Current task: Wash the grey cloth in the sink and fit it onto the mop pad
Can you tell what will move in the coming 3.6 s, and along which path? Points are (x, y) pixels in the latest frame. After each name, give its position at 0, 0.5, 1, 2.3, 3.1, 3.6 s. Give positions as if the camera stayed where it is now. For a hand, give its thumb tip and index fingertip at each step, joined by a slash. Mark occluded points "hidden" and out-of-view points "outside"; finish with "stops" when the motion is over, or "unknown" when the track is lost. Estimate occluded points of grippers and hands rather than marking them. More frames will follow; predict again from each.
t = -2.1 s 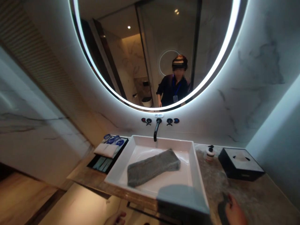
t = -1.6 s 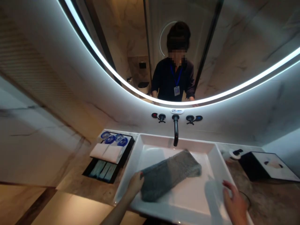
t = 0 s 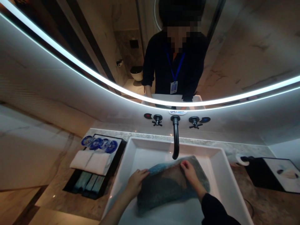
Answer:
left hand: (140, 181)/(151, 174) (149, 165)/(151, 162) (173, 180)/(175, 178) (172, 192)/(172, 191) (166, 182)/(166, 182) (159, 171)/(156, 173)
right hand: (181, 164)/(182, 167) (199, 172)/(201, 175) (186, 179)/(184, 179) (188, 194)/(184, 187) (186, 195)/(183, 185) (187, 186)/(185, 185)

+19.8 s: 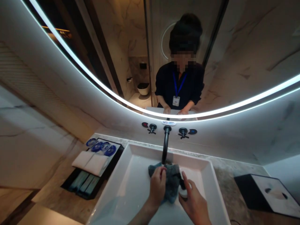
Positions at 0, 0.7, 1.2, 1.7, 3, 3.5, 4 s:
grey cloth: (169, 179) (163, 181) (165, 180) (175, 178) hidden (164, 176) (165, 176)
white soap pump bottle: (184, 189) (182, 185) (184, 184) (234, 188) (230, 181) stops
left hand: (165, 171)/(169, 171) (146, 178)/(148, 180) (153, 174)/(155, 176) (189, 135)/(180, 127) unknown
right hand: (184, 193)/(183, 173) (182, 186)/(176, 169) (182, 186)/(181, 169) (229, 178)/(260, 181) (200, 180)/(202, 175) (166, 176)/(164, 172) (168, 169)/(167, 163)

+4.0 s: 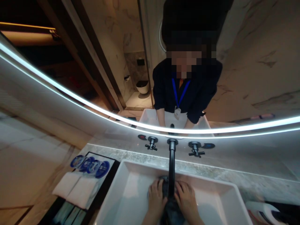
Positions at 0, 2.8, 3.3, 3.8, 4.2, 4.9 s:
grey cloth: (172, 205) (174, 203) (172, 212) (178, 210) (171, 218) (176, 218)
right hand: (175, 192)/(174, 183) (186, 193)/(187, 189) outside/(180, 212) (201, 202)/(199, 202) (204, 201)/(207, 192) (206, 161)/(201, 161)

